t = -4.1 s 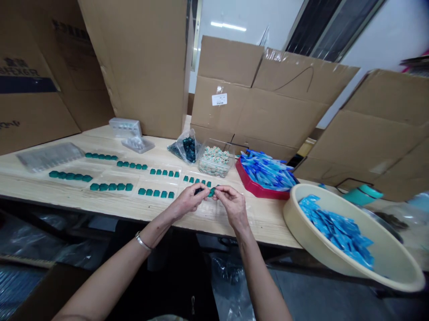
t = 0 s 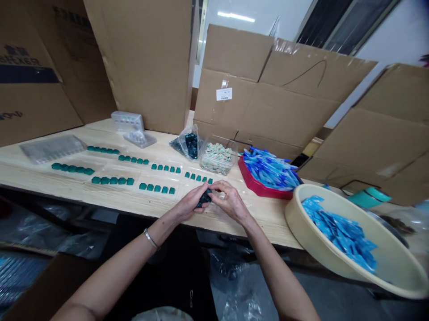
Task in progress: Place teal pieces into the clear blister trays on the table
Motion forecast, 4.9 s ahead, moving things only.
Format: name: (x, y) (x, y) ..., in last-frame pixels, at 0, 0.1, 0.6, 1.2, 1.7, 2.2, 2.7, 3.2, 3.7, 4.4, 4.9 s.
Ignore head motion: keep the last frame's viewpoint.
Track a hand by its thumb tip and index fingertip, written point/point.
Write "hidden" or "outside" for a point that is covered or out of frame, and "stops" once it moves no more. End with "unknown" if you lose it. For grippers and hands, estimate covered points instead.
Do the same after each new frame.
small teal piece: (209, 191) (212, 185) (219, 189) (233, 190) (232, 187) stops
left hand: (208, 183)/(216, 189) (208, 182)/(215, 187) (218, 192)/(219, 188) (219, 198)/(220, 191) (218, 198)/(218, 198) (210, 190)/(214, 192) (206, 184)/(213, 189) (212, 188)/(216, 191) (217, 193)/(217, 192) (214, 193)/(215, 189) (214, 195)/(216, 192)
right hand: (210, 194)/(208, 188) (214, 189)/(213, 184) (222, 190)/(220, 189) (236, 191)/(235, 187) (235, 188)/(231, 186) (234, 189)/(233, 188) (232, 190)/(230, 185) (221, 192)/(218, 188) (222, 193)/(219, 188) (222, 195)/(218, 192) (222, 196)/(217, 193)

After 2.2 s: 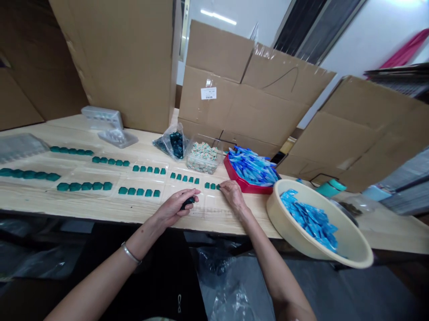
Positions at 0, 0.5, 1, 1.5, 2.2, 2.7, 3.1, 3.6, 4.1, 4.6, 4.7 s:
handful of teal pieces: (188, 202) (189, 197) (191, 200) (192, 194) (192, 192) (192, 195) (197, 200) (190, 196) (191, 201) stops
small teal piece: hidden hidden (204, 191) (204, 193) (203, 194) (201, 196) (207, 198) (227, 187) stops
left hand: (196, 191)/(200, 193) (191, 185)/(199, 189) (197, 189)/(202, 191) (203, 193)/(203, 192) (200, 194)/(201, 189) (200, 195)/(202, 193) (203, 198)/(206, 198) (204, 197)/(201, 195) (200, 189)/(203, 191) stops
right hand: (220, 188)/(218, 187) (218, 189)/(216, 185) (207, 193)/(204, 189) (208, 194)/(205, 189) (208, 195)/(204, 193) (208, 196)/(203, 194) (210, 197)/(207, 196) (231, 188)/(226, 187) (225, 188)/(221, 188) (200, 200)/(197, 196) (199, 201)/(196, 198)

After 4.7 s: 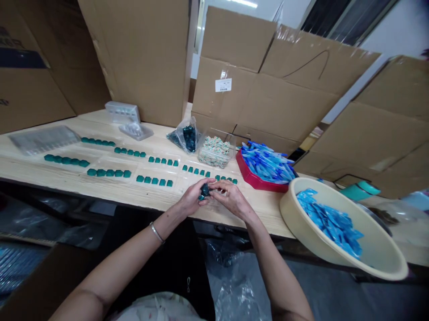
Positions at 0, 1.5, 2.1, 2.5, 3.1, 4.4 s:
small teal piece: (208, 188) (217, 182) (216, 185) (214, 185) (217, 188) (241, 182)
left hand: (209, 179)/(215, 181) (215, 187)/(217, 183) (215, 190)/(218, 186) (214, 186)/(217, 184) (218, 187)/(213, 189) (211, 189)/(214, 190)
right hand: (210, 192)/(207, 189) (220, 187)/(222, 180) (220, 188)/(221, 181) (219, 188)/(217, 182) (221, 191)/(219, 186) (242, 183)/(239, 180)

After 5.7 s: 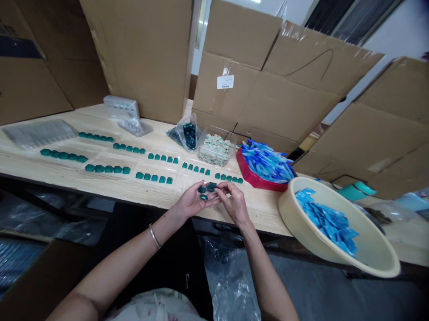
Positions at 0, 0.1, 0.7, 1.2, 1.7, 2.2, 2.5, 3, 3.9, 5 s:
handful of teal pieces: (206, 190) (206, 190) (208, 187) (207, 181) (209, 186) (203, 181) (207, 181) (207, 181) (210, 186) (215, 200)
small teal piece: (214, 185) (213, 186) (216, 187) (216, 185) (222, 178) (234, 178) (222, 182) (221, 183) (221, 186) (225, 208)
left hand: (206, 181)/(210, 184) (208, 182)/(210, 186) (214, 183)/(215, 185) (212, 178)/(212, 176) (220, 183)/(221, 181) (211, 180)/(211, 178) (220, 182)/(217, 180) (219, 183)/(217, 181) (215, 187)/(217, 187) (227, 208)/(223, 209)
right hand: (217, 190)/(216, 188) (217, 190)/(215, 188) (221, 186)/(222, 184) (225, 187)/(221, 185) (227, 181)/(224, 176) (241, 180)/(239, 174) (224, 185)/(225, 181) (224, 187)/(225, 181) (224, 189)/(219, 183) (229, 213)/(225, 205)

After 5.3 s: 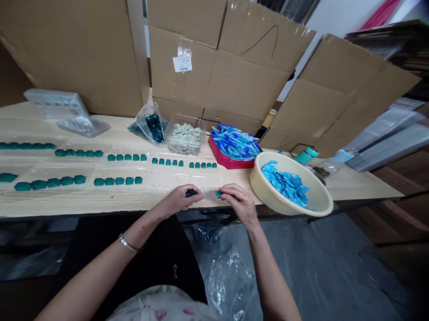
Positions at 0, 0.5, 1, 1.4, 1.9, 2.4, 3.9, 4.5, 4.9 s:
handful of teal pieces: (191, 193) (185, 193) (182, 186) (185, 189) (184, 186) (180, 189) (186, 182) (185, 184) (186, 187)
small teal piece: hidden hidden hidden (190, 184) (191, 184) (199, 178) (195, 184) (195, 183) (197, 188)
left hand: (203, 196)/(201, 198) (198, 194)/(196, 198) (184, 177)/(190, 178) (189, 180)/(193, 178) (187, 179)/(191, 177) (188, 176)/(191, 174) (193, 184)/(195, 179) (194, 185)/(195, 182) (198, 188)/(196, 188)
right hand: (223, 195)/(219, 190) (223, 190)/(219, 186) (221, 190)/(219, 181) (193, 189)/(189, 183) (198, 190)/(189, 185) (202, 180)/(203, 176) (198, 187)/(191, 179) (200, 187)/(193, 179) (200, 192)/(196, 185)

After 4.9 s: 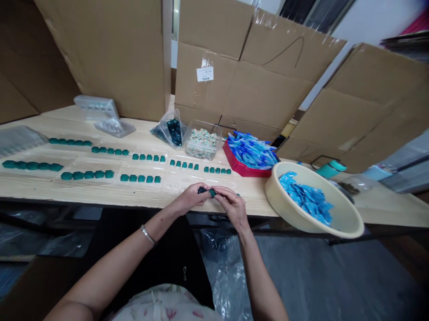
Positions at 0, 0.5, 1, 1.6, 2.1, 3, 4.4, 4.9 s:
handful of teal pieces: (202, 190) (199, 193) (201, 195) (202, 192) (198, 189) (204, 195) (197, 199) (199, 200)
small teal piece: (212, 193) (233, 192) (229, 195) hidden hidden hidden (229, 193) (229, 193)
small teal piece: hidden hidden hidden (208, 189) (213, 189) (222, 210) (226, 198) (225, 198)
left hand: (214, 192)/(212, 193) (212, 194)/(209, 199) (207, 187)/(209, 190) (204, 181)/(210, 184) (211, 191)/(211, 188) (216, 192)/(215, 194) (206, 191)/(206, 191) (207, 193)/(207, 193)
right hand: (216, 197)/(212, 190) (236, 195)/(234, 191) (232, 197)/(227, 195) (210, 193)/(206, 187) (217, 190)/(216, 187) (226, 192)/(223, 191) (229, 203)/(225, 197) (228, 199)/(225, 195)

